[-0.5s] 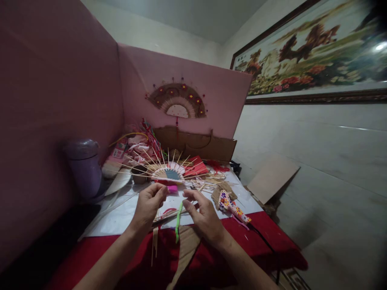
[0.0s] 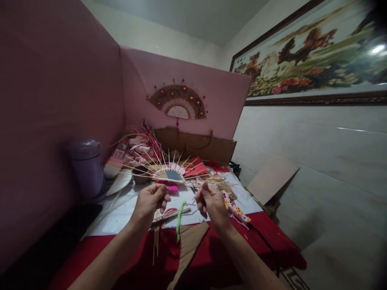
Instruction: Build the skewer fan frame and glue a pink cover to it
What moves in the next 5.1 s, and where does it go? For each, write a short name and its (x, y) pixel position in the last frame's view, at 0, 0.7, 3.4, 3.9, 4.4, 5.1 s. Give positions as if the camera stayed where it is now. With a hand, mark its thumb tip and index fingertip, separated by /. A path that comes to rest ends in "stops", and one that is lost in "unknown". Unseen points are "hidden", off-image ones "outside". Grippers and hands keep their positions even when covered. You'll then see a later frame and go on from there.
skewer fan frame: (169, 172) (169, 172) (169, 172) (169, 172) (171, 171) (177, 166)
left hand: (170, 186)/(168, 191) (180, 191)/(181, 194) (168, 190)/(167, 195) (156, 185)/(154, 183) (165, 179)/(162, 178) (169, 177)/(165, 176)
right hand: (202, 184)/(196, 197) (185, 197)/(177, 194) unknown

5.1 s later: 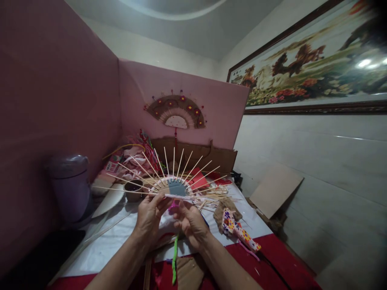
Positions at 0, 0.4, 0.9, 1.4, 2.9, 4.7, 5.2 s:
skewer fan frame: (174, 185) (182, 186) (180, 189) (179, 190) (151, 171) (156, 179) (165, 183)
left hand: (165, 195)/(160, 194) (176, 197)/(172, 197) (179, 199)/(182, 196) (177, 200)/(178, 199) (153, 184)/(140, 172) (155, 188)/(151, 184) (162, 191)/(160, 188)
right hand: (181, 201)/(177, 202) (191, 195)/(192, 198) (190, 196)/(190, 199) (186, 200)/(185, 201) (199, 195)/(197, 203) (192, 200)/(193, 200) unknown

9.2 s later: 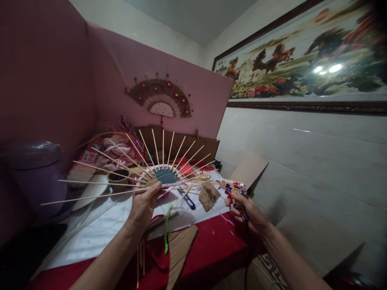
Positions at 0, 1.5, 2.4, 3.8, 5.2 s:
floral hot glue gun: (235, 192) (196, 193) (196, 194) (199, 193) (203, 193)
left hand: (162, 184)/(161, 185) (166, 185)/(170, 188) (166, 186)/(168, 187) stops
right hand: (231, 194)/(228, 202) (189, 200)/(191, 207) (189, 200)/(190, 205) (192, 200)/(197, 211) (197, 198)/(206, 215)

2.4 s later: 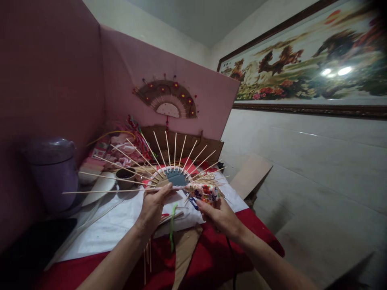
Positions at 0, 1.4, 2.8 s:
right hand: (196, 200)/(197, 205) (199, 199)/(204, 211) (204, 198)/(212, 216)

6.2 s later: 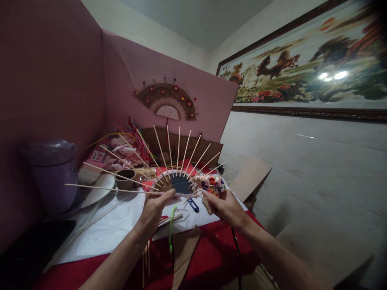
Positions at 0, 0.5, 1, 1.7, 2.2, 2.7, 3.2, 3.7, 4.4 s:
floral hot glue gun: (211, 185) (212, 188) (213, 188) (214, 190) (211, 185) (212, 184) (212, 194) (218, 195) (211, 193)
right hand: (204, 191)/(210, 204) (205, 193)/(212, 207) (206, 193)/(212, 204) (206, 196)/(212, 209) (202, 191)/(210, 202) (203, 188)/(212, 203) (215, 182)/(205, 196) (224, 177)/(208, 195) (204, 205)/(201, 201)

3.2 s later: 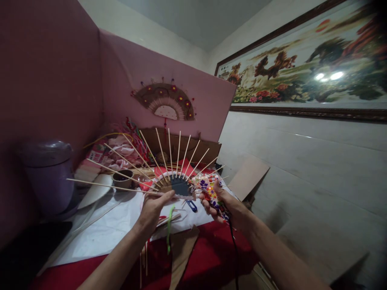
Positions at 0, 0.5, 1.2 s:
right hand: (213, 181)/(203, 196) (221, 176)/(205, 195) (202, 204)/(199, 201)

